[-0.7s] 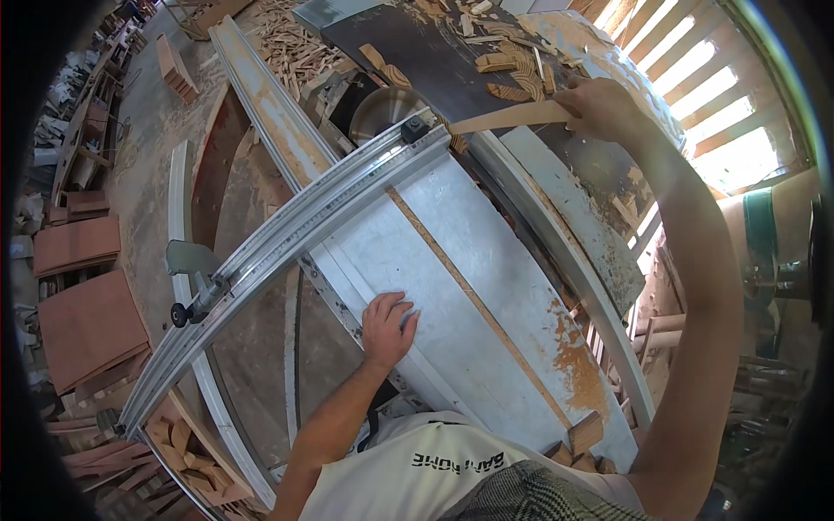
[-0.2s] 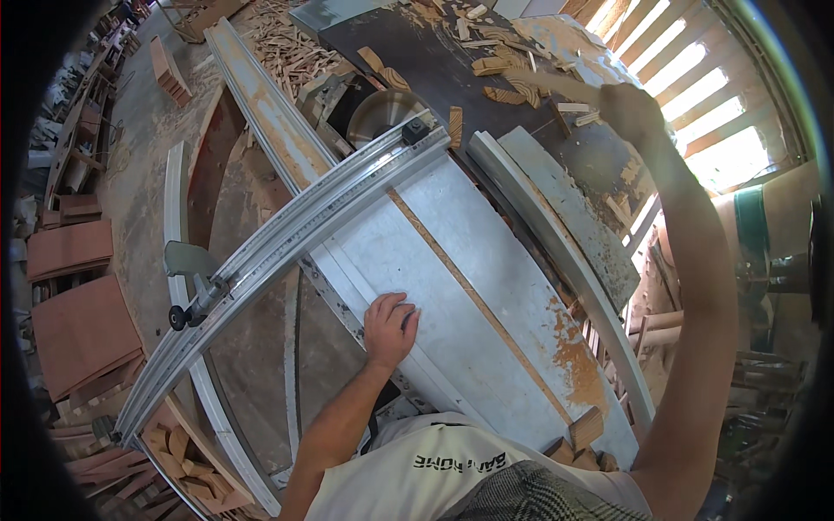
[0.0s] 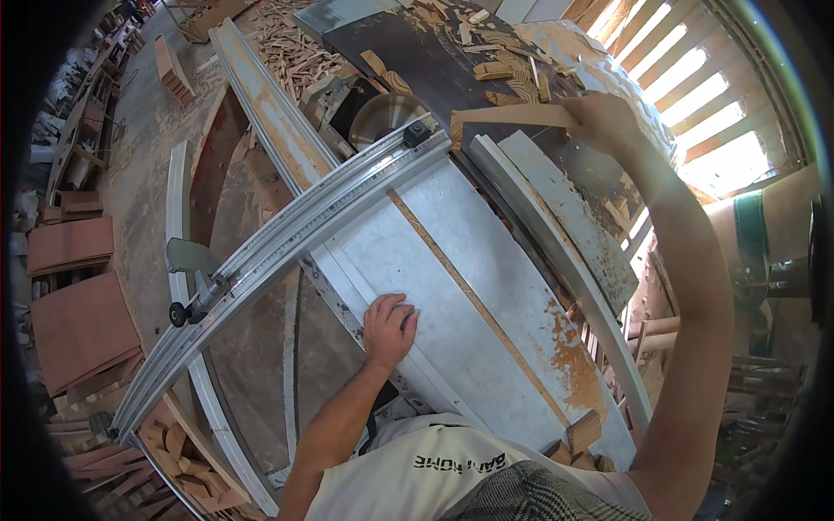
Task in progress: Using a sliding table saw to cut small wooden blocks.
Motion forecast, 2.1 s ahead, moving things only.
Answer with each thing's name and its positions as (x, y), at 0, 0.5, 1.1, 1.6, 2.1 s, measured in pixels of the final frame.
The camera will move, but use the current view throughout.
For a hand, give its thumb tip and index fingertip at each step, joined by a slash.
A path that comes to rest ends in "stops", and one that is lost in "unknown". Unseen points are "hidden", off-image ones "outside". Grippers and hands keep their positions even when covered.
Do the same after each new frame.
long flat wooden push stick: (515, 116) (573, 145) (580, 244) stops
square curved wooden block: hidden hidden (605, 497) (596, 480) (618, 458)
left hand: (413, 316)/(409, 311) (419, 314)/(412, 307) (403, 296)/(393, 285) (412, 311)/(405, 292) (510, 410)/(514, 387)
right hand: (575, 123)/(571, 117) (612, 196)/(623, 183) (525, 433)/(536, 422) (584, 479)/(579, 481) (594, 463)/(606, 450)

